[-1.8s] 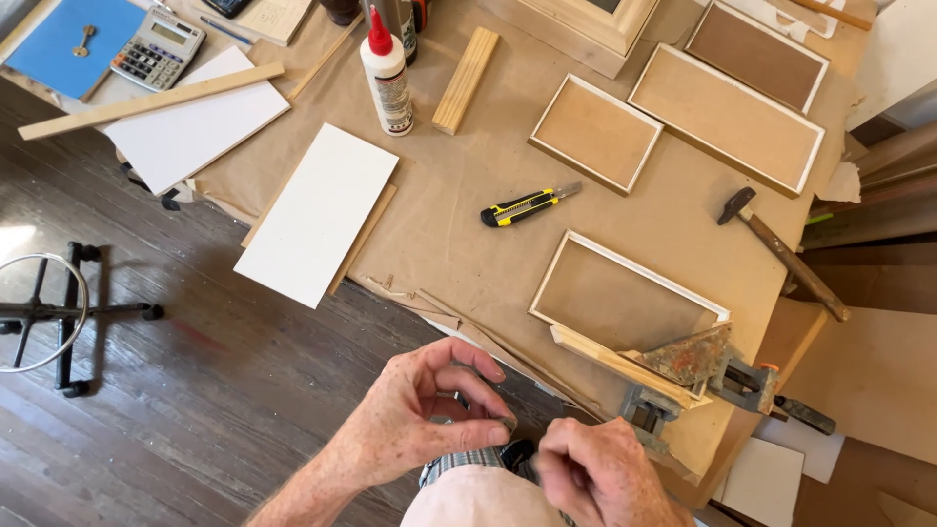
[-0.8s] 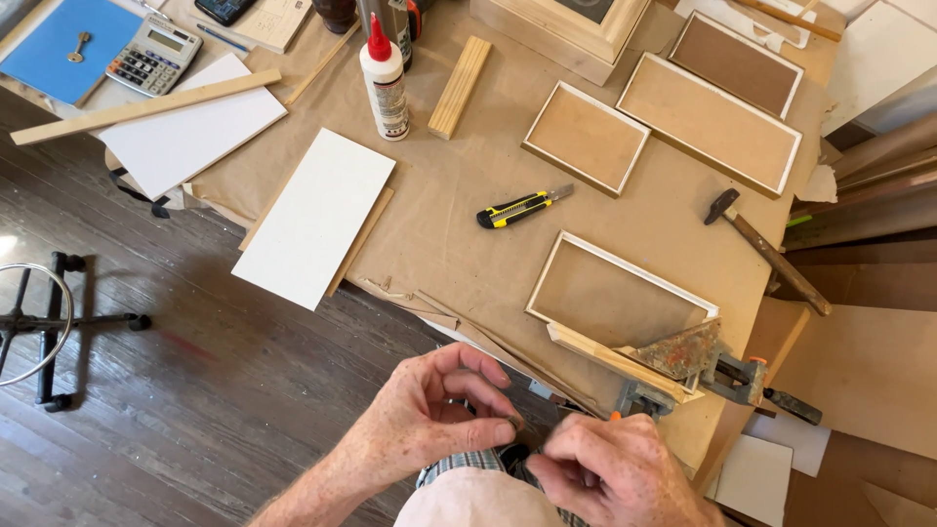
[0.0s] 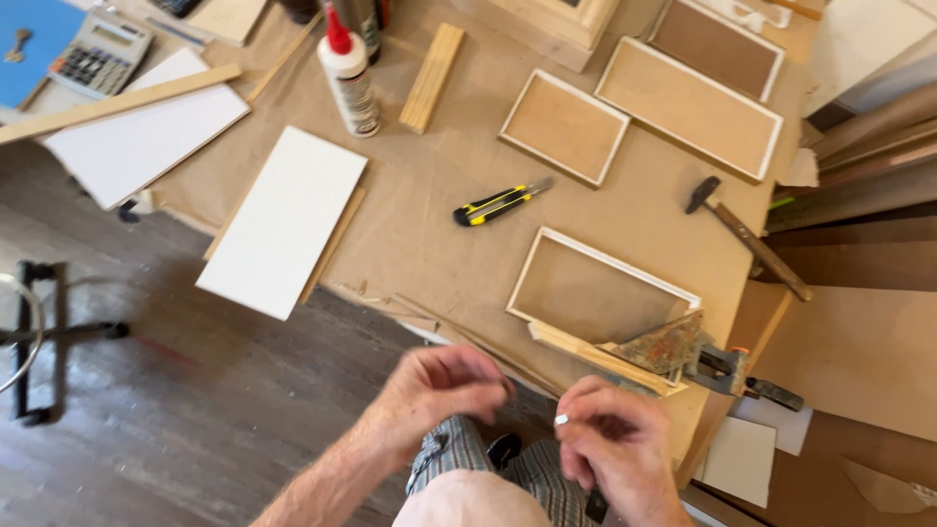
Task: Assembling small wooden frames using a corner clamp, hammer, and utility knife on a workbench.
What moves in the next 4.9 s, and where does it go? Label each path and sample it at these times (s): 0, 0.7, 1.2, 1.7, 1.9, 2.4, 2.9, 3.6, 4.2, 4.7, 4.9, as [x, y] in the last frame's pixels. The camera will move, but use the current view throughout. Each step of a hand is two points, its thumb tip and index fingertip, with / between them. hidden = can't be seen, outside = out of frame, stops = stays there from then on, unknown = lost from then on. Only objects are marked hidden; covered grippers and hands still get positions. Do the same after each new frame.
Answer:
hammer with wooden handle: [747, 237] [747, 237] [747, 237] [747, 237] [751, 232] [838, 254] [746, 446] [723, 451] [710, 444] [713, 441] [721, 446]
small grey strip of nails: [507, 389] [450, 269] stops
left hand: [500, 394]/[500, 370] [510, 314]/[509, 300] [679, 377]/[678, 377] [681, 374]/[678, 379] [681, 368]/[678, 378] [673, 371]/[673, 381] stops
right hand: [560, 427]/[563, 423] [758, 433]/[753, 421] [690, 374]/[689, 371] [762, 310]/[762, 299] [763, 268]/[793, 239] [839, 311]/[833, 289] [787, 508]/[782, 463] [766, 508]/[758, 465] [754, 506]/[747, 463] stops

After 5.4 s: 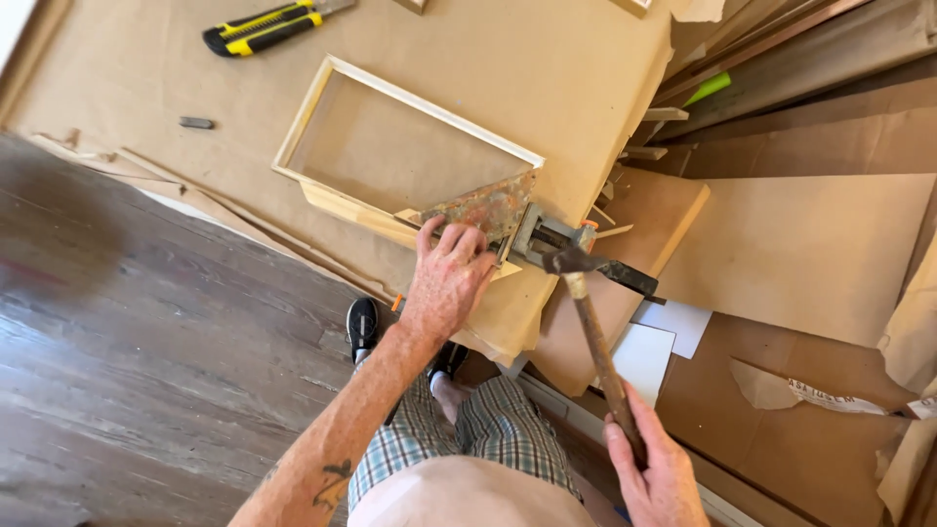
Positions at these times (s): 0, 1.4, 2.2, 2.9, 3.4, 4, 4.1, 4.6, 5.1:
hammer with wooden handle: [597, 344] [592, 326] [556, 329] [616, 288] [617, 110] stops
grey corner clamp with black handles: [512, 249] [512, 249] [512, 249] [512, 249] [512, 249] [485, 246] [488, 256] [494, 265] [495, 272]
left hand: [486, 264]/[486, 259] [475, 279]/[480, 184] [475, 281]/[479, 184] [488, 286]/[496, 198] [501, 303]/[498, 249] [426, 352]/[402, 380] [429, 357]/[408, 389] [436, 383]/[423, 411] [423, 407]/[392, 391]
right hand: [610, 433]/[619, 379] [570, 401]/[562, 390] [560, 391]/[557, 392] [622, 364]/[612, 367] [641, 163]/[652, 156] [584, 280]/[602, 272] [591, 280]/[614, 283] [612, 273]/[626, 281] [641, 262]/[615, 311]

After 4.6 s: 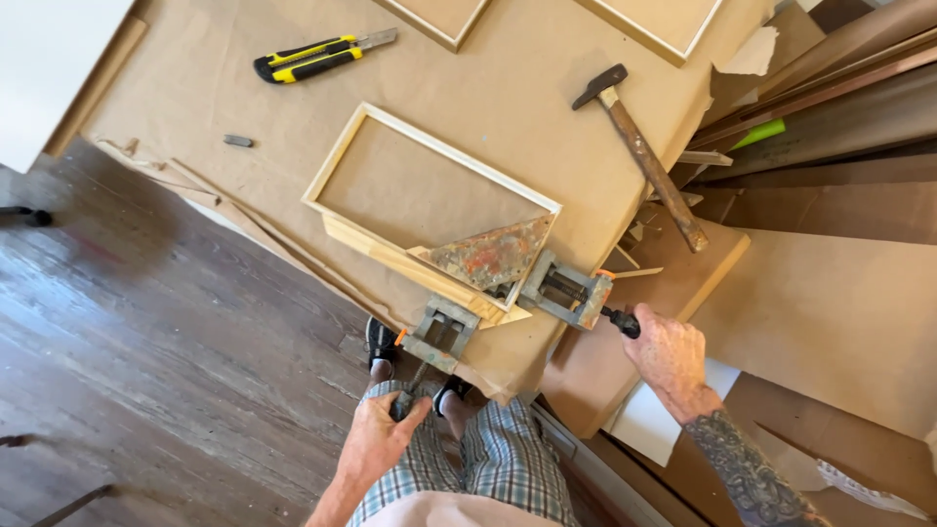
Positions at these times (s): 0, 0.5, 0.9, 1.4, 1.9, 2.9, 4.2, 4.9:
rectangular wooden frame: [430, 203] [430, 203] [430, 203] [430, 203] [430, 203] [434, 209] [432, 206] [335, 244]
paint-stained triangular piece: [490, 256] [490, 256] [490, 256] [490, 256] [490, 256] [490, 256] [418, 194] [426, 199]
left hand: [432, 411]/[415, 438] [415, 434]/[388, 413] [389, 424]/[411, 438] [397, 436]/[382, 426] [399, 435]/[395, 436] [489, 309]/[464, 247] [455, 280]/[443, 266] [353, 234]/[375, 113]
right hand: [627, 319]/[642, 329] [657, 313]/[625, 360] [641, 345]/[646, 330] [649, 326]/[632, 351] [668, 323]/[631, 341] [647, 355]/[661, 325] [546, 209]/[548, 194] [597, 174]/[554, 224]

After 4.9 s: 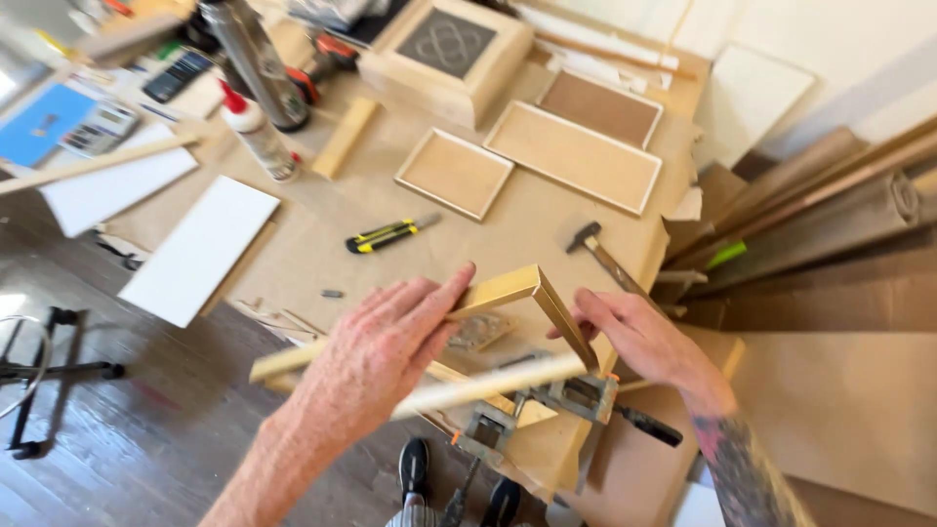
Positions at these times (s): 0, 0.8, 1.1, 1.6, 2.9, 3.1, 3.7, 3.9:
rectangular wooden frame: [432, 348] outside outside outside [453, 243] [492, 246] [562, 313] [556, 314]
left hand: [456, 336]/[467, 277] [424, 516]/[425, 445] outside/[407, 461] [370, 522]/[372, 452] [441, 295]/[451, 293] [483, 300]/[498, 297] [566, 360]/[576, 360] [567, 359]/[571, 361]
right hand: [581, 298]/[562, 330] [561, 439]/[509, 392] outside/[526, 407] outside/[521, 438] [526, 493]/[515, 506] [556, 479]/[540, 482] [670, 451]/[612, 477] [675, 373]/[694, 359]

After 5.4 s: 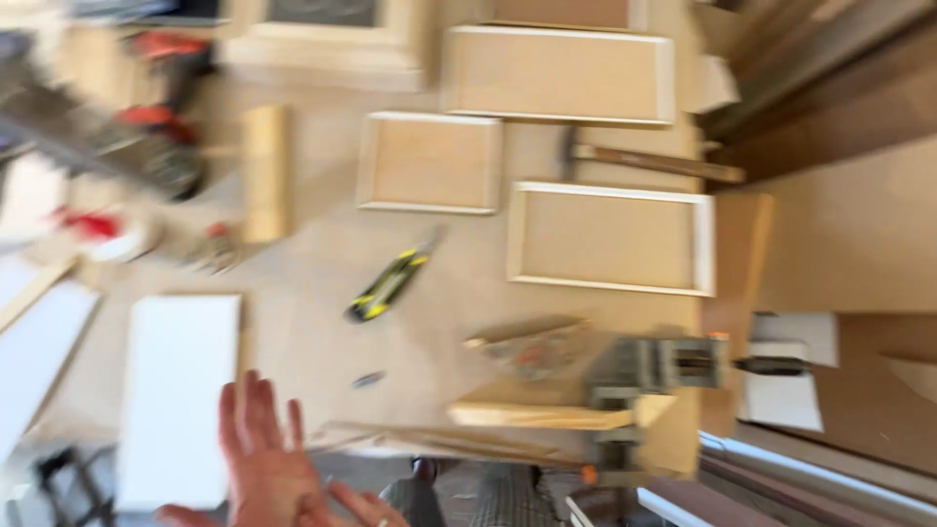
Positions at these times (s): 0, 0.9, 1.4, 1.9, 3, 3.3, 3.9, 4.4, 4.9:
white backing board with brown underside: [179, 398] [192, 395] [130, 481] outside [632, 236] [628, 234] [617, 234] [620, 235] [625, 236]
left hand: [178, 511]/[225, 388] [174, 501]/[178, 500] outside outside [543, 282]/[540, 239] [543, 281]/[536, 239] [543, 282]/[536, 241] [547, 282]/[541, 242] [401, 309]/[384, 273]

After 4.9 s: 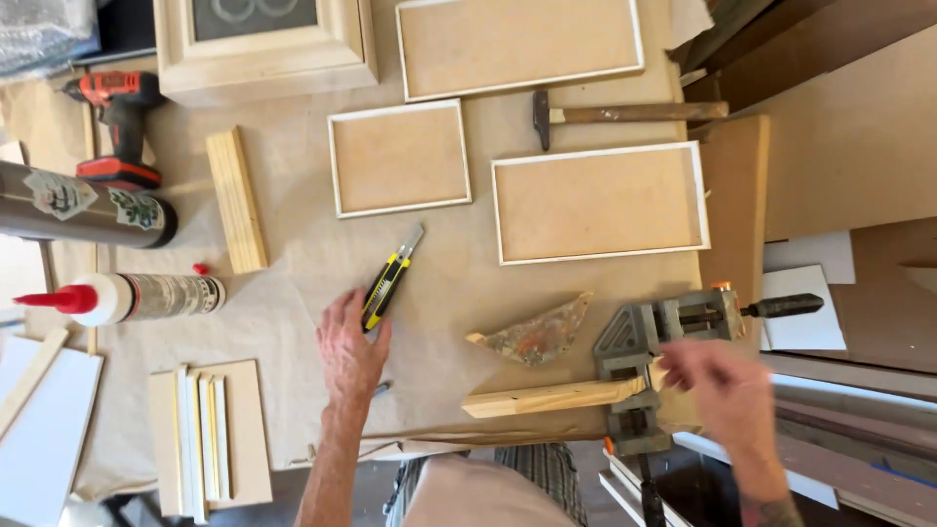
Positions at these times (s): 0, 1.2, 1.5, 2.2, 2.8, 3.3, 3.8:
yellow and black utility knife: [388, 283] [721, 440] [686, 452] [697, 444] [740, 442] [615, 413] [482, 315]
left hand: [386, 319]/[361, 287] [621, 409]/[625, 376] [624, 406]/[625, 377] [624, 406]/[626, 379] [676, 487]/[661, 470] outside outside
right hand: [685, 345]/[665, 348] [706, 414]/[714, 395] [681, 432]/[677, 400] [690, 435]/[687, 402] [718, 462]/[710, 433] [598, 489]/[582, 456] [464, 397]/[444, 382]

